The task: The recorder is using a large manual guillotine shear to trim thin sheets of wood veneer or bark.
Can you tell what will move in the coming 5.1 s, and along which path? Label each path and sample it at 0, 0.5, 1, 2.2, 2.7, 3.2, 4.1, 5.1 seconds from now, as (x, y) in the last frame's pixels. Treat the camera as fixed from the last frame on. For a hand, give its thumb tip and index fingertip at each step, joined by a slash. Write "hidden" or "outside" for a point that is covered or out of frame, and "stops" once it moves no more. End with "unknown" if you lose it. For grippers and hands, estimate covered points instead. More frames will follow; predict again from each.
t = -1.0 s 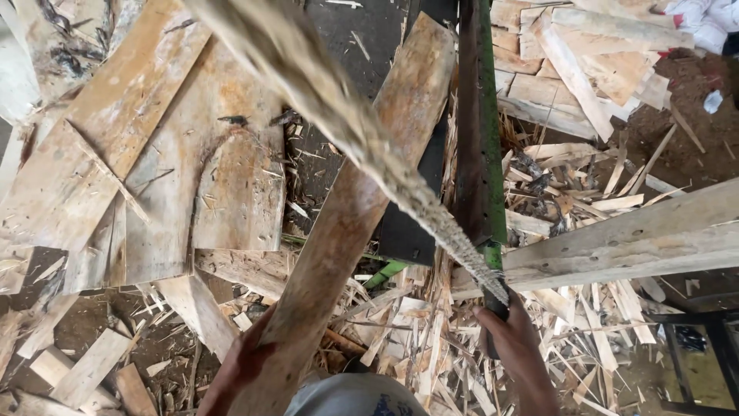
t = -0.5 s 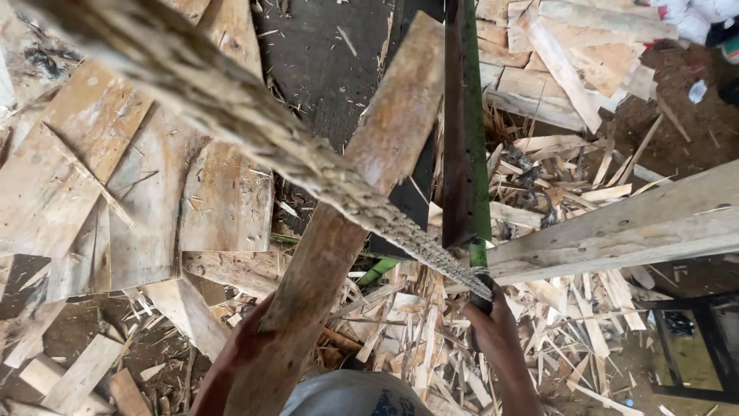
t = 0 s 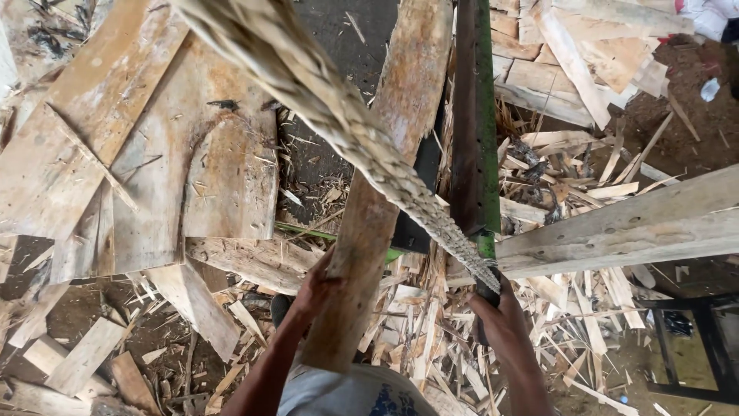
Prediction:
long narrow veneer strip: (382, 173) (406, 162) (420, 140) (425, 123) (437, 121) (428, 127) (411, 136) (435, 204)
green guillotine blade arm with handle: (477, 139) (484, 138) (488, 137) (468, 147) (486, 150) (491, 151) (484, 140) (503, 144)
braided rope: (346, 127) (373, 90) (422, 79) (345, 230) (434, 211) (552, 173) (376, 228) (435, 221)
left hand: (339, 279)/(340, 245) (370, 282)/(366, 246) (393, 250)/(384, 233) (405, 224)/(396, 194) (415, 206)/(405, 175) (413, 204)/(398, 174) (373, 253)/(374, 235) (410, 213)/(429, 207)
right hand: (468, 294)/(492, 274) (476, 291)/(484, 276) (482, 285)/(486, 267) (457, 295)/(471, 281) (474, 295)/(485, 284) (484, 294)/(496, 280) (465, 299)/(479, 291) unknown

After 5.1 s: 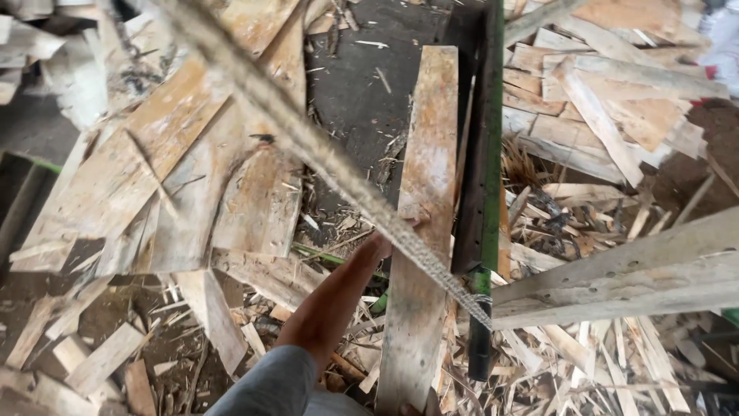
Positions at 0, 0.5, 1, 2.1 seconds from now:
long narrow veneer strip: (424, 225) (347, 170) (78, 147) hidden
left hand: (400, 233)/(417, 228) (353, 216)/(353, 210) outside (115, 248)/(124, 254)

